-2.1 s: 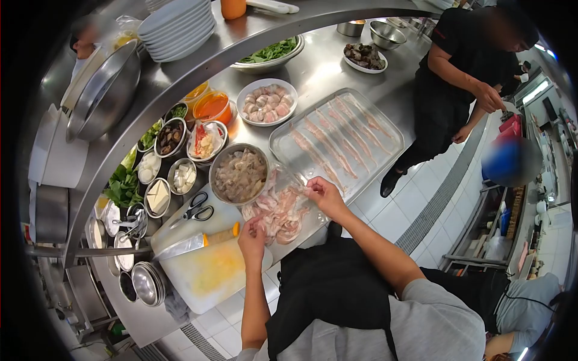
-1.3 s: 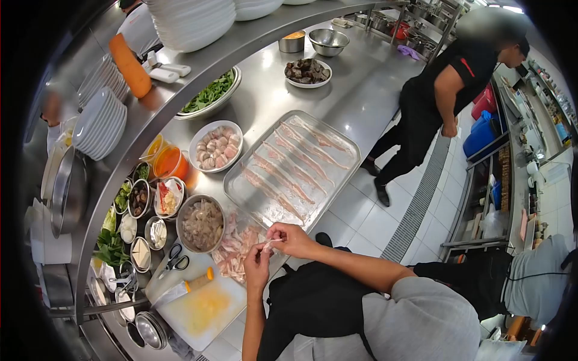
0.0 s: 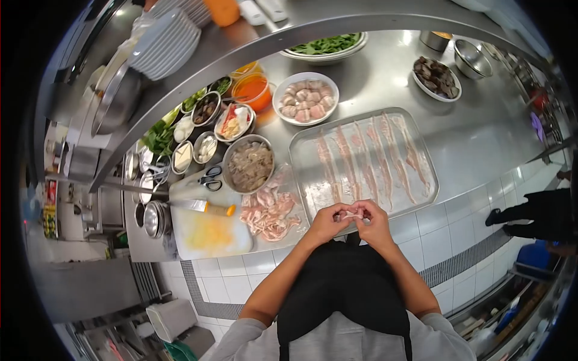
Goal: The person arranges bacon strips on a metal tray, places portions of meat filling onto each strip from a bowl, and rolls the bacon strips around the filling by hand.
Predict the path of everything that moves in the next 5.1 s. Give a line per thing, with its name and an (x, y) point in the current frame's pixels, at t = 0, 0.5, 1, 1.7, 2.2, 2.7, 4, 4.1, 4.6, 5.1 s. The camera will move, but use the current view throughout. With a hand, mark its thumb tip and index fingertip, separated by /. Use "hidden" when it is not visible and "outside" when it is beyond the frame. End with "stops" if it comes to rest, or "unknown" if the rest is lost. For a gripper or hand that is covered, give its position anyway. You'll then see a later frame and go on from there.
raw bacon strip: (350, 215) (261, 205) (246, 212) (250, 214) (249, 213) (229, 209) (363, 209) (368, 209) (369, 201) (406, 175)
left hand: (350, 219)/(352, 212) (254, 220)/(249, 213) (246, 215)/(246, 213) (241, 212)/(251, 212) (221, 209)/(233, 205) (197, 207)/(207, 196) (338, 217)/(342, 219) (340, 216)/(343, 218) (340, 214)/(342, 212) (408, 188)/(408, 165)
right hand: (356, 215)/(354, 206) (287, 200)/(280, 192) (256, 215)/(252, 209) (250, 217)/(252, 211) (267, 215)/(265, 210) (275, 214)/(271, 209) (378, 194)/(373, 192) (388, 192)/(383, 190) (393, 183)/(388, 181) (409, 179)/(407, 170)

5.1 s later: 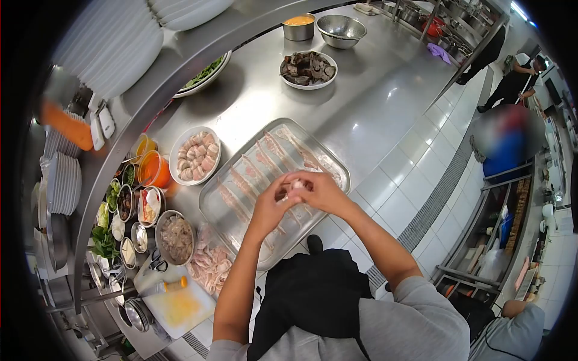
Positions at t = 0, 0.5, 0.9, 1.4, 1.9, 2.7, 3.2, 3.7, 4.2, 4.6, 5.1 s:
raw bacon strip: (294, 187) (320, 172) (319, 167) (319, 168) (320, 166) stops
left hand: (299, 199)/(290, 177) (318, 159)/(314, 157) (308, 150)/(305, 150) (300, 147)/(295, 142) (334, 190)/(333, 176) (270, 254)/(272, 244) (207, 284)/(198, 276) (195, 273)/(198, 272) (175, 276)/(179, 277) (179, 282)/(178, 280) (201, 279)/(201, 271)
right hand: (294, 191)/(291, 182) (325, 182)/(322, 183) (331, 175)/(332, 179) (336, 184)/(343, 189) (339, 190)/(349, 190) (337, 177)/(348, 176) (214, 269)/(213, 265) (199, 272)/(199, 270) (205, 286)/(207, 280) (198, 269)/(206, 277) (203, 279)/(207, 274)

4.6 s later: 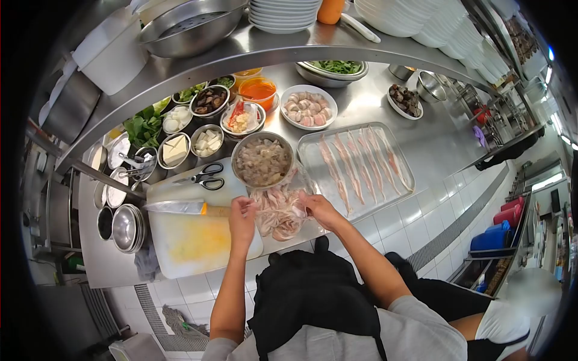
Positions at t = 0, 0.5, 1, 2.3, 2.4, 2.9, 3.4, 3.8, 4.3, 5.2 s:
raw bacon strip: (275, 204) (298, 200) (287, 195) (376, 200) (375, 195) (362, 193) (347, 206) (358, 206) (389, 177) (392, 172)
left hand: (251, 202)/(247, 201) (295, 206)/(295, 199) (268, 194)/(272, 190) (365, 200)/(362, 200) (367, 193)/(363, 196) (341, 180)/(339, 184) (334, 209)/(331, 202) (343, 213)/(341, 207) (386, 161)/(379, 160) (385, 154)/(382, 152)
right hand: (298, 194)/(294, 208) (300, 205)/(301, 204) (319, 200)/(317, 200) (384, 193)/(380, 191) (387, 191)/(383, 189) (373, 206)/(372, 197) (364, 208)/(361, 204) (378, 204)/(375, 201) (396, 195)/(390, 199) (402, 191)/(399, 203)

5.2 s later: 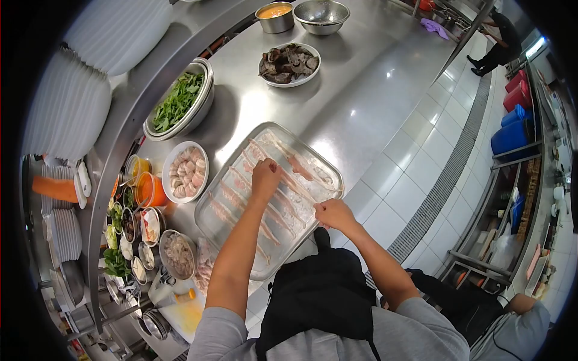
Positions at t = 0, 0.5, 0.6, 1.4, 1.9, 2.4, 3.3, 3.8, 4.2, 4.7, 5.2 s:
raw bacon strip: (296, 187) (280, 203) (273, 213) (297, 186) (266, 204) (226, 277) (178, 329) (177, 326) (177, 326) (190, 327) (206, 325)
left hand: (279, 167)/(275, 167) (250, 195)/(250, 194) (243, 202)/(243, 201) (273, 168)/(272, 170) (228, 200)/(229, 199) (199, 284)/(200, 284) (169, 334)/(170, 332) (168, 332)/(169, 330) (171, 330)/(171, 328) (185, 340)/(187, 339) (206, 342)/(208, 340)
right hand: (317, 207)/(322, 222) (315, 213)/(318, 224) (308, 224)/(312, 232) (324, 206)/(327, 216) (303, 209)/(308, 220) (261, 268)/(269, 269) (261, 233)/(259, 223) (262, 230)/(262, 224) (239, 250)/(235, 240) (188, 306)/(186, 304) (187, 306)/(180, 300)

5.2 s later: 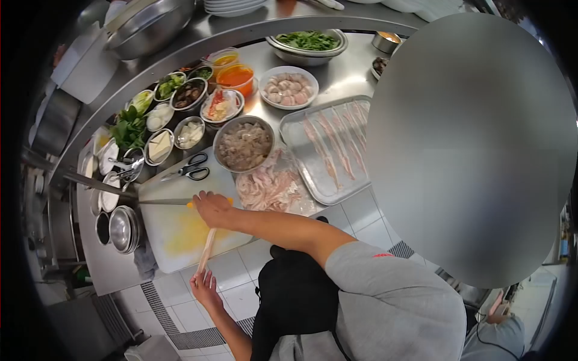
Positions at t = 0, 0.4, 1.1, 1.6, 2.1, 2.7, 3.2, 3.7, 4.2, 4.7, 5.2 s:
yellow-handled kitchen knife: (185, 202) (242, 237) (213, 241) (197, 205) stops
raw bacon strip: (207, 250) (211, 245) (202, 269) (211, 261) (290, 228) (361, 169) (362, 163) (365, 168) stops
short piece of bacon: hidden hidden (213, 229) (213, 229) (213, 229) (213, 229) (213, 229) (213, 229) (213, 228) (222, 228) (303, 198)
left hand: (196, 274)/(197, 273) (201, 275)/(202, 274) (197, 279)/(199, 279) (208, 272)/(206, 273) (285, 226)/(281, 224) (358, 158)/(355, 154) (361, 152)/(357, 150) (314, 177)/(310, 172) (211, 241)/(208, 241) (217, 227)/(217, 228) (302, 185)/(302, 186)
right hand: (208, 210)/(202, 199) (283, 250)/(276, 236) (251, 254)/(242, 240) (220, 255)/(208, 248) (296, 238)/(294, 233) (364, 176)/(365, 175) (366, 173)/(370, 171) (379, 175)/(380, 176) (325, 189)/(324, 187) (257, 225)/(247, 208) (316, 200)/(313, 194)

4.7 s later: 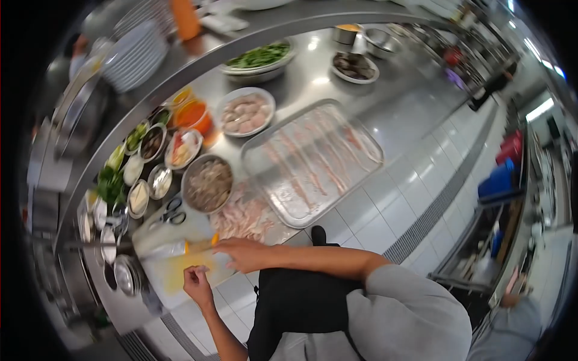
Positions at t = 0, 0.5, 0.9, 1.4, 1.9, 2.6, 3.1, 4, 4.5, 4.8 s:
short piece of bacon: (204, 268) (268, 232) (332, 191) (354, 160) stops
raw bacon strip: hidden hidden hidden hidden hidden hidden hidden (205, 233) (200, 250) (203, 254)
left hand: (198, 268)/(199, 269) (262, 221)/(263, 221) (333, 188)/(332, 182) (353, 151)/(353, 148) (351, 143)/(350, 138) (353, 183)/(355, 170) (243, 246)/(238, 238) (199, 235)/(197, 234) (189, 244)/(195, 243) (194, 265)/(202, 268)
right hand: (228, 265)/(215, 251) (279, 233)/(277, 227) (337, 195)/(337, 194) (363, 167)/(364, 169) (365, 169)/(370, 169) (370, 174)/(372, 173) (325, 188)/(324, 187) (265, 219)/(264, 215) (214, 244)/(212, 243) (210, 236)/(211, 237)

